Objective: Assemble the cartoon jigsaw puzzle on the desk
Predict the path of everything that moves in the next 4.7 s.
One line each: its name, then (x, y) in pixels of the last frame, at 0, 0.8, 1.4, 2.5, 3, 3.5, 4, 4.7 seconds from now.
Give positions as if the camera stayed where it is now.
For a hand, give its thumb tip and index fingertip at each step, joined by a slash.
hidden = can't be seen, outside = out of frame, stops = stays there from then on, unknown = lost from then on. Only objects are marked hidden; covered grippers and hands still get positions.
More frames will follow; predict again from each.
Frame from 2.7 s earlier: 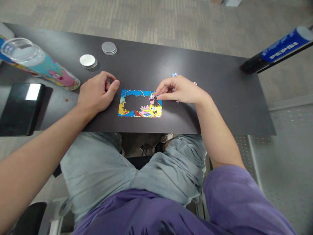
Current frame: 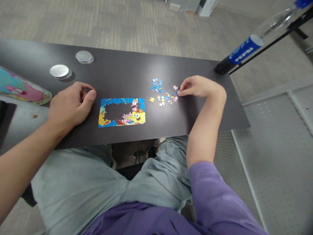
right hand: (173, 98)/(181, 93) (168, 87)/(168, 84) (158, 93)/(161, 91) (160, 90)/(161, 90) (162, 83)/(165, 83) (155, 95)/(158, 93) (168, 80)/(170, 80) (171, 93)/(176, 88)

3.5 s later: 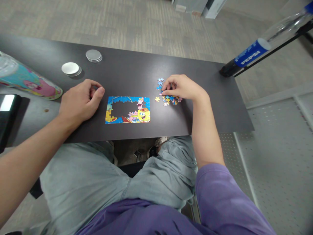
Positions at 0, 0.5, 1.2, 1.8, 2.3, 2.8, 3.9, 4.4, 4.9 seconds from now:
right hand: (160, 95)/(163, 93) (174, 80)/(175, 80) (175, 93)/(180, 89) (171, 95)/(179, 91) (170, 94)/(177, 90) (167, 89)/(171, 88) (171, 81)/(171, 79) (171, 77)/(172, 74) (160, 84)/(161, 83)

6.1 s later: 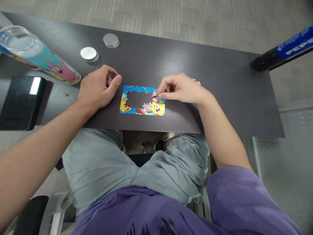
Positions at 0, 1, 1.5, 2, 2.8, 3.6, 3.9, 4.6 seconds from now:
pink puzzle piece: (197, 83) (197, 83) (197, 83) (197, 83) (197, 83) (197, 83) (197, 83) (188, 78)
right hand: (155, 100)/(158, 95) (157, 90)/(161, 87) (177, 68)/(186, 68) (177, 85)/(186, 81) (177, 90)/(183, 86) (185, 74)/(190, 75) (191, 80)/(198, 76) (180, 82)/(191, 76)

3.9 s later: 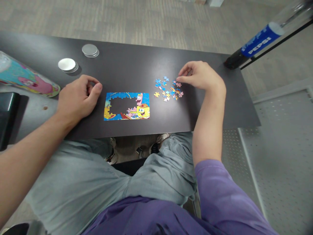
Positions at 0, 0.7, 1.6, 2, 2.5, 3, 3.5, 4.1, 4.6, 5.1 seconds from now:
pink puzzle piece: (179, 84) (168, 80) (134, 104) stops
right hand: (173, 82)/(179, 78) (161, 85)/(171, 78) (132, 108)/(135, 101) (131, 104)/(135, 99) (152, 64)/(166, 65) (177, 83)/(183, 84) (179, 88)/(181, 90) (178, 98)/(183, 95) (181, 96)/(183, 94) (180, 99)/(184, 94)

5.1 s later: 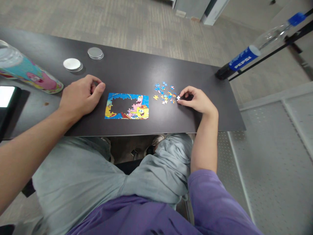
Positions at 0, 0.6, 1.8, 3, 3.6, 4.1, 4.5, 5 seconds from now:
pale pink puzzle piece: (179, 98) (152, 88) (129, 106) stops
right hand: (176, 103)/(181, 98) (148, 95)/(154, 87) (126, 109)/(130, 105) (164, 85)/(170, 84) (166, 93)/(170, 91) (164, 106)/(166, 104) (159, 94)/(162, 93) (161, 93)/(164, 92)

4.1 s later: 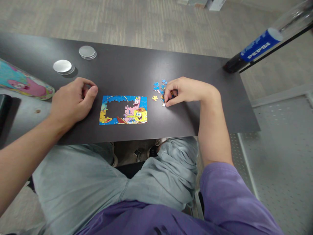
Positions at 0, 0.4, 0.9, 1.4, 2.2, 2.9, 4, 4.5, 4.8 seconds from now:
blue and pink puzzle piece: (173, 86) (173, 86) (173, 86) (173, 86) (173, 86) (173, 86) (172, 89) (172, 89) (167, 88)
right hand: (164, 107)/(167, 104) (158, 94)/(162, 92) (161, 93)/(164, 91) (164, 109)/(167, 102) (172, 83)/(175, 82) (176, 84)/(176, 85) (172, 94)/(172, 90) (170, 96)/(174, 89) (163, 94)/(169, 87)

